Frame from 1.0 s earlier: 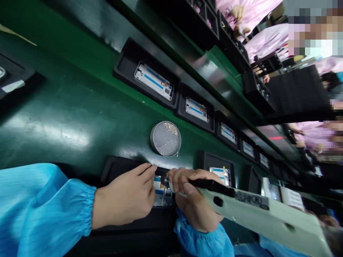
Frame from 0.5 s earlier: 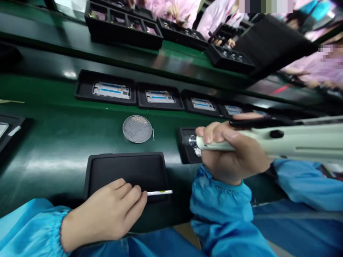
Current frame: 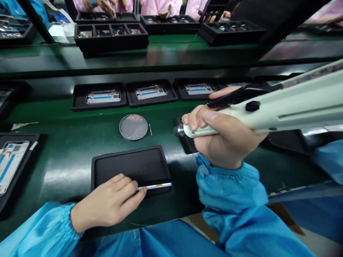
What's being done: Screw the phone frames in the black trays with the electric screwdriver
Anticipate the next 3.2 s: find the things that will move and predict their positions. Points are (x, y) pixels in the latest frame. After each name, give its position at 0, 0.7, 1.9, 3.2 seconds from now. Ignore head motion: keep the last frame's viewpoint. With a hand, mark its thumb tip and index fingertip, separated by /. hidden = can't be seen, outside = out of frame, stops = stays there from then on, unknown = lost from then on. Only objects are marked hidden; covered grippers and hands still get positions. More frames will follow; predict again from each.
pale green electric screwdriver: (268, 111) (285, 107) (284, 103) hidden
phone frame with blue strips: (146, 187) (146, 187) (138, 170) (136, 168)
black tray: (151, 92) (151, 92) (151, 92) (178, 107)
phone frame with blue strips: (151, 92) (151, 92) (151, 92) (183, 105)
left hand: (134, 197)/(144, 190) (136, 194)/(149, 186) (117, 150)/(121, 147) (157, 128)/(153, 128)
right hand: (205, 112)/(219, 96) (206, 112)/(217, 96) (200, 108)/(211, 97) unknown

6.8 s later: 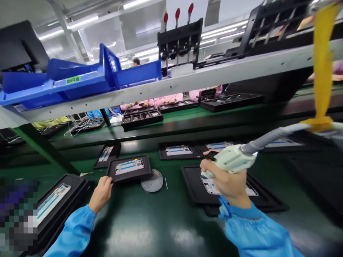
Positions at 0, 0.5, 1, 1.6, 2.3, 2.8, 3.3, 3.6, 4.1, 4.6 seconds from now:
pale green electric screwdriver: (229, 160) (206, 168) (172, 164) (171, 160) (171, 160) (159, 176) (152, 185) (151, 185) (150, 186) (176, 178)
black tray: (130, 168) (144, 240) (139, 233) (151, 231) stops
phone frame with blue strips: (129, 166) (144, 235) (139, 233) (158, 226) (158, 226) (158, 226) (158, 226) (158, 226) (158, 226) (156, 223)
left hand: (114, 182)/(114, 178) outside (124, 244)/(127, 236) (163, 243)/(164, 227) (165, 244)/(163, 223) (157, 243)/(154, 226) (159, 240)/(155, 224) (160, 244)/(157, 228) (162, 243)/(157, 225) (149, 236)/(157, 226)
right hand: (200, 159)/(208, 154) (183, 169)/(186, 162) (157, 167)/(161, 161) (160, 163)/(163, 159) (160, 164)/(164, 161) (156, 180)/(156, 173) (147, 194)/(145, 185) (147, 194)/(145, 186) (146, 194)/(144, 190) (172, 178)/(171, 167)

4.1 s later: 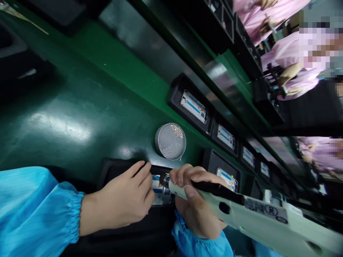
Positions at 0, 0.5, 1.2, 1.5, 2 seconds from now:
pale green electric screwdriver: (255, 216) outside hidden hidden hidden
phone frame with blue strips: (153, 190) (166, 204) (179, 232) (181, 232) (183, 239)
left hand: (150, 205)/(150, 186) (151, 218)/(164, 207) (152, 234)/(164, 225) (152, 233)/(163, 222) (148, 228)/(166, 224)
right hand: (186, 183)/(194, 181) (309, 224)/outside outside outside outside

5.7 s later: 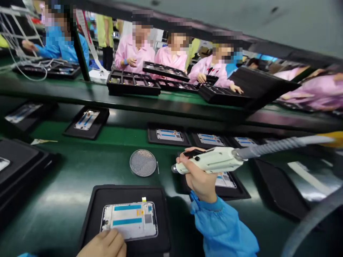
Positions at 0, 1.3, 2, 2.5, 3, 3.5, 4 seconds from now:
pale green electric screwdriver: (210, 161) (170, 147) (152, 173) (149, 174) (148, 175) (197, 174) (236, 179)
black tray: (128, 221) (130, 208) stops
phone frame with blue strips: (129, 220) (136, 205) (136, 205) (136, 205) (136, 205) (139, 203) (147, 219)
left hand: (128, 237)/(126, 240) (140, 224)/(140, 203) (140, 224)/(139, 209) (140, 223)/(139, 208) (140, 221)/(139, 210) (135, 216)/(136, 206) (129, 228)/(139, 221)
right hand: (181, 156)/(187, 151) (155, 148)/(160, 143) (137, 178)/(137, 169) (136, 179)/(135, 170) (136, 181)/(134, 175) (177, 171)/(180, 161) (206, 167)/(215, 164)

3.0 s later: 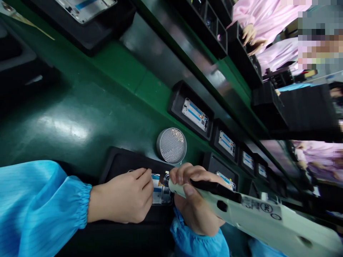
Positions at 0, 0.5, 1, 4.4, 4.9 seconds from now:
pale green electric screwdriver: (252, 214) outside outside (293, 208) (316, 216)
phone frame with blue strips: (151, 188) (157, 190) (188, 233) hidden hidden
black tray: (193, 113) (193, 113) (193, 113) (167, 88) (151, 133)
phone frame with blue strips: (195, 114) (195, 114) (195, 114) (169, 88) (156, 133)
left hand: (149, 203)/(149, 190) (146, 197)/(151, 189) (154, 229)/(160, 217) (146, 87)/(147, 77) unknown
right hand: (184, 182)/(195, 180) (274, 211)/(307, 210) (340, 238)/outside (263, 183)/(268, 177) (304, 199)/(301, 188)

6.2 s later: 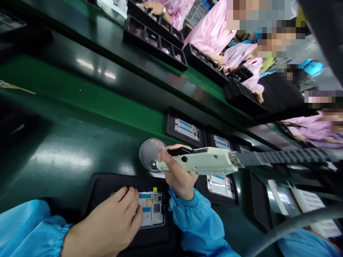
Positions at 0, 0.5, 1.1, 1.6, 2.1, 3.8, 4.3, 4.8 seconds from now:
pale green electric screwdriver: (198, 161) (196, 164) (220, 218) (211, 216) (209, 218) outside hidden hidden
phone frame with blue strips: (141, 210) (141, 210) (141, 210) (141, 210) (141, 210) (157, 242) (156, 238) (154, 237)
left hand: (136, 232)/(142, 205) (141, 231)/(143, 206) (140, 229)/(142, 209) (138, 230)/(142, 211) (138, 231)/(142, 211) (138, 255)/(154, 243) (138, 252)/(158, 240) (134, 248)/(161, 237)
right hand: (165, 156)/(172, 150) (165, 156)/(171, 151) (169, 200)/(175, 189) (164, 199)/(170, 189) (161, 197)/(164, 194) (286, 221)/(312, 220) unknown

